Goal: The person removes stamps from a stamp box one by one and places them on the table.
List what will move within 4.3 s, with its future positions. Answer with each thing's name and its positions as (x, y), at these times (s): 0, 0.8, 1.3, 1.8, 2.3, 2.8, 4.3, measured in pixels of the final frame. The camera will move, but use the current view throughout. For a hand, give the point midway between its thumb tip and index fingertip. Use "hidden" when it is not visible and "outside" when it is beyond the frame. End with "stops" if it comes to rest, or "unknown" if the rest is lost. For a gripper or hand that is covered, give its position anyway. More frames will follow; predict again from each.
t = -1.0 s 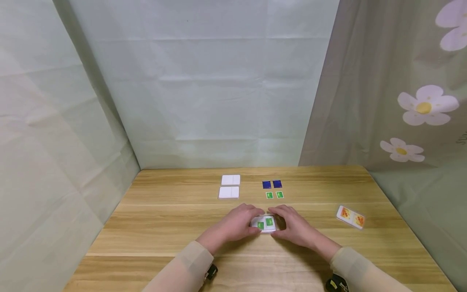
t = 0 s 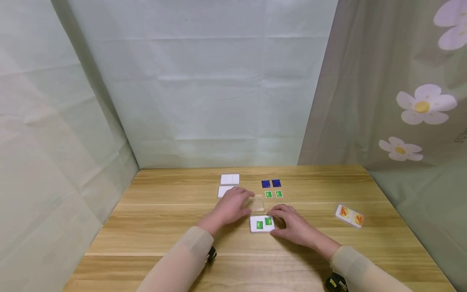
left hand: (245, 203) (245, 204) (245, 215) (246, 223) stops

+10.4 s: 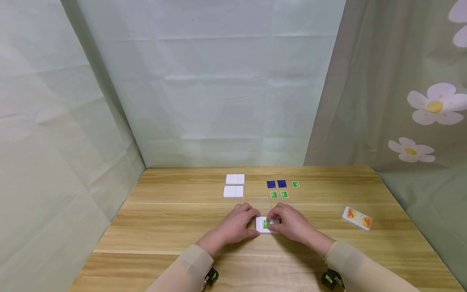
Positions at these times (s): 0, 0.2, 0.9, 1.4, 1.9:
green stamp: (266, 224) (267, 225) (266, 225) (276, 212) (295, 193)
right hand: (261, 226) (261, 226) (261, 223) (272, 210) (288, 192)

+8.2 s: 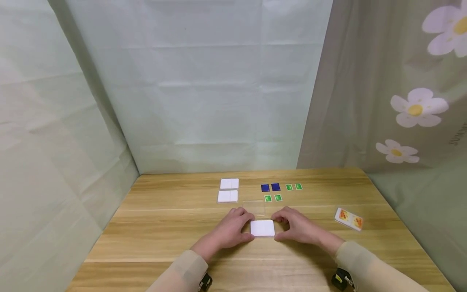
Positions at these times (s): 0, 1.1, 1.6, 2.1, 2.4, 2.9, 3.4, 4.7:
left hand: (247, 229) (240, 211) (241, 209) (241, 209) (241, 209) (241, 208) (241, 208) (242, 217)

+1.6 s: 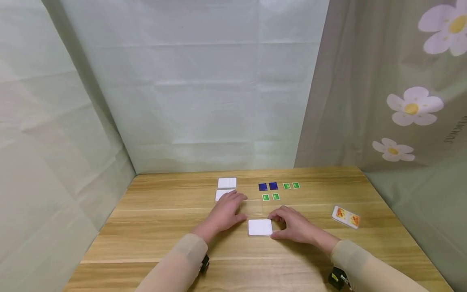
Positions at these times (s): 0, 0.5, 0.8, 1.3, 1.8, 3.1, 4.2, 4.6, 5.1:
clear plastic box lid: (251, 208) (251, 208) (251, 208) (251, 208) (252, 207) (253, 215) (259, 226) stops
left hand: (239, 208) (239, 208) (239, 208) (239, 208) (239, 208) (240, 217) (246, 229) stops

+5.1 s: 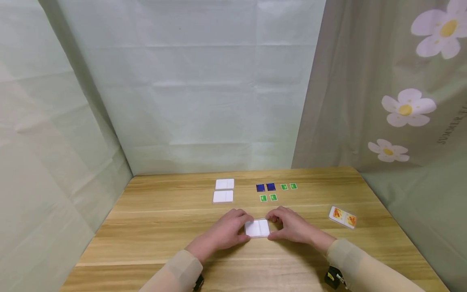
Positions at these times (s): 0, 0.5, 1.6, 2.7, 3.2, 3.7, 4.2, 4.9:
white stamp box base: (257, 228) (256, 228) (243, 225) (227, 221) (217, 222) (208, 221) (202, 220) (198, 218)
clear plastic box lid: (257, 227) (256, 227) (243, 224) (227, 220) (217, 221) (208, 220) (202, 219) (198, 217)
left hand: (244, 230) (243, 230) (235, 227) (220, 224) (211, 225) (201, 225) (195, 226) (190, 229)
right hand: (259, 230) (257, 230) (244, 228) (229, 225) (218, 225) (209, 225) (203, 223) (204, 223)

